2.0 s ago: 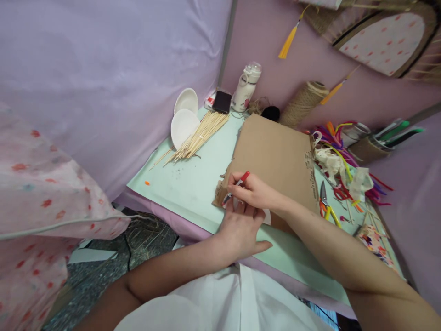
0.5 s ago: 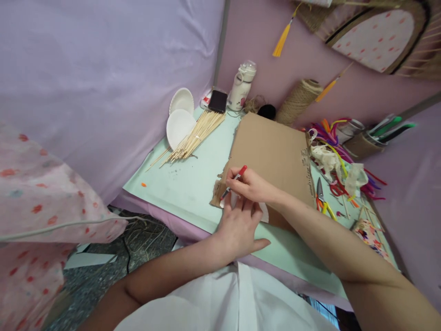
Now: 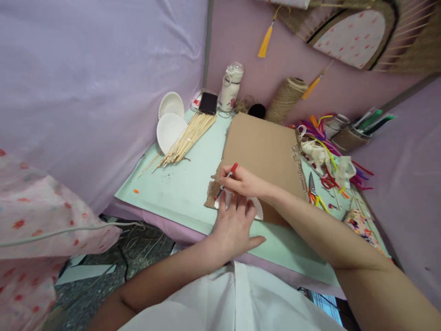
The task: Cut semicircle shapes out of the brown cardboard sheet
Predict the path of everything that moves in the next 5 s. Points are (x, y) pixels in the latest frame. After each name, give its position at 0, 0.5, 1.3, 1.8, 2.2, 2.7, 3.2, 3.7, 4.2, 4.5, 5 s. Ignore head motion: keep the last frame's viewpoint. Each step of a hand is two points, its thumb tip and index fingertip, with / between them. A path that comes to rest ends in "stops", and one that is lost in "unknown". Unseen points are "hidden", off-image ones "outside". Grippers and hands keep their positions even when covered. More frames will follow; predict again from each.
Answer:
red pen: (228, 177) (233, 172) (237, 170) (243, 171) (246, 171) (252, 174) (255, 176) (258, 177) (262, 178) (265, 179) (268, 181)
right hand: (219, 180)/(225, 184) (224, 174)/(229, 179) (229, 172)/(233, 177) (235, 171)/(237, 175) (239, 171)/(240, 175) (242, 174)/(244, 177) (246, 176)/(246, 179) (251, 177)/(251, 180) (256, 178)/(254, 181) (258, 179)/(257, 181) (262, 180)/(260, 184)

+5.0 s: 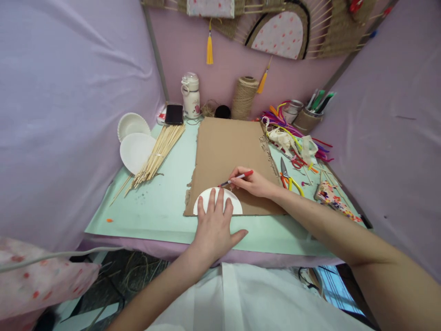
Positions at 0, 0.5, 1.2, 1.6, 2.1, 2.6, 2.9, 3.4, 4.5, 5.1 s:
white half paper plate: (218, 201) (218, 201) (218, 201) (218, 201) (218, 201) (218, 201) (218, 201) (218, 201) (290, 193) (302, 163)
red pen: (237, 178) (241, 180) (246, 188) (250, 194) (255, 204) (262, 218) (266, 227) (278, 240) (339, 203) (336, 157)
right hand: (230, 179)/(231, 182) (235, 182)/(235, 184) (240, 189)/(239, 190) (243, 195)/(244, 197) (246, 203)/(249, 206) (253, 213)/(255, 218) (255, 221)/(258, 227) (266, 236)/(267, 242) (307, 194)/(316, 192) (313, 158)/(321, 156)

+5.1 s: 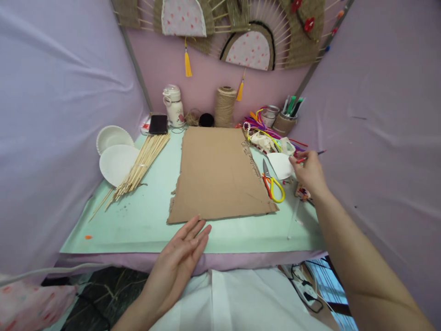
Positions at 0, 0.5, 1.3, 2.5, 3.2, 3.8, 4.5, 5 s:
brown cardboard sheet: (216, 169) (213, 162) (178, 141) (185, 89) (161, 83) (170, 66) (176, 63) (180, 64)
red pen: (307, 157) (275, 176) hidden (240, 179) stops
red and yellow scissors: (271, 182) (271, 182) (271, 182) (282, 193) (233, 202) (218, 183) stops
left hand: (195, 236)/(198, 218) (189, 202)/(194, 201) (152, 190)/(149, 176) (168, 151)/(159, 139) (152, 147)/(143, 133) (162, 148)/(152, 133) (167, 150)/(162, 136) (168, 151)/(164, 137)
right hand: (289, 159)/(296, 157) (257, 187)/(261, 180) unknown

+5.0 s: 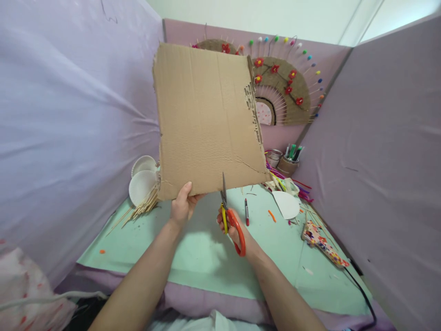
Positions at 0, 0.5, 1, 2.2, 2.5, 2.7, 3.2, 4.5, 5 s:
brown cardboard sheet: (207, 121) (208, 121) (212, 123) (218, 124) (212, 122) (211, 122) (213, 125) (233, 125) (244, 153)
red and yellow scissors: (228, 214) (228, 214) (230, 214) (235, 213) (234, 206) (234, 205) (234, 206) (281, 215) (302, 240)
left hand: (191, 181)/(189, 170) (192, 181)/(188, 169) (194, 183)/(191, 171) (199, 186)/(198, 174) (197, 185)/(195, 172) (197, 185)/(193, 171) (198, 185)/(198, 174) (158, 194)/(199, 183) (215, 171)/(219, 170)
right hand: (226, 225)/(220, 214) (226, 222)/(221, 215) (227, 214)/(229, 222) (231, 207)/(230, 218) (228, 201)/(232, 214) (226, 202)/(233, 213) (231, 200)/(231, 213) (274, 210)/(276, 223) (317, 251)/(296, 255)

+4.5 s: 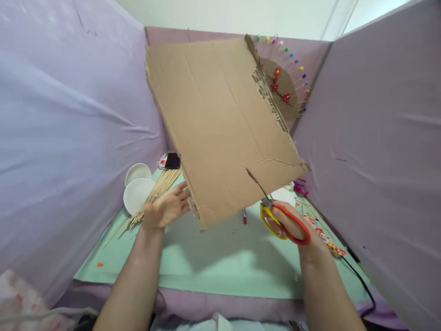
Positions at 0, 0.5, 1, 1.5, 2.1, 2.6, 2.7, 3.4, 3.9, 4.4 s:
brown cardboard sheet: (220, 126) (234, 153) (202, 115) (192, 129) (195, 137) (197, 140) (197, 140) (200, 142) (196, 149) (198, 151)
red and yellow scissors: (274, 211) (293, 234) (276, 251) (246, 221) (246, 209) (247, 209) (247, 209) (249, 212) stops
left hand: (150, 202)/(192, 186) (207, 173)/(211, 172) (203, 153)/(205, 150) (218, 166)/(219, 165) (217, 171)/(219, 174) (217, 172)/(220, 174) (217, 172)/(220, 175) (224, 174)/(218, 171) (224, 182)/(219, 179) (225, 182)/(220, 179)
right hand: (267, 207)/(271, 219) (309, 243)/(291, 248) (283, 258)/(271, 258) (242, 218)/(237, 222) (240, 206)/(238, 211) (242, 203)/(242, 215) (242, 203)/(244, 216) (244, 207)/(245, 221) (246, 201)/(240, 218) (244, 204)/(242, 218)

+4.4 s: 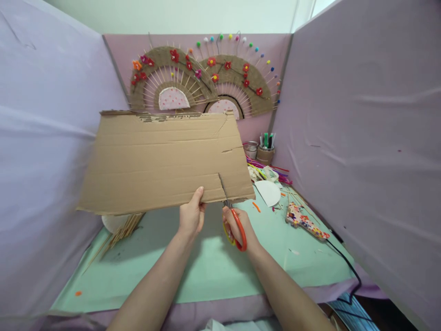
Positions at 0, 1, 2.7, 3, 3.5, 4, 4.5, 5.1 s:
brown cardboard sheet: (170, 159) (174, 172) (175, 171) (183, 169) (160, 141) (194, 171) (220, 133) (211, 131)
red and yellow scissors: (231, 213) (225, 213) (236, 221) (233, 223) (238, 257) (274, 196) (260, 198) (250, 205)
left hand: (203, 187)/(198, 184) (200, 194)/(196, 191) (206, 202)/(200, 197) (204, 200)/(200, 195) (178, 176)/(174, 173) (176, 196)/(173, 183) (193, 206)/(199, 196) (200, 191)/(201, 185)
right hand: (223, 206)/(225, 221) (219, 219)/(219, 222) (232, 213)/(228, 237) (231, 215)/(223, 234) (239, 258)/(234, 273) (254, 192)/(252, 191) (246, 180)/(248, 181) (236, 186)/(243, 180)

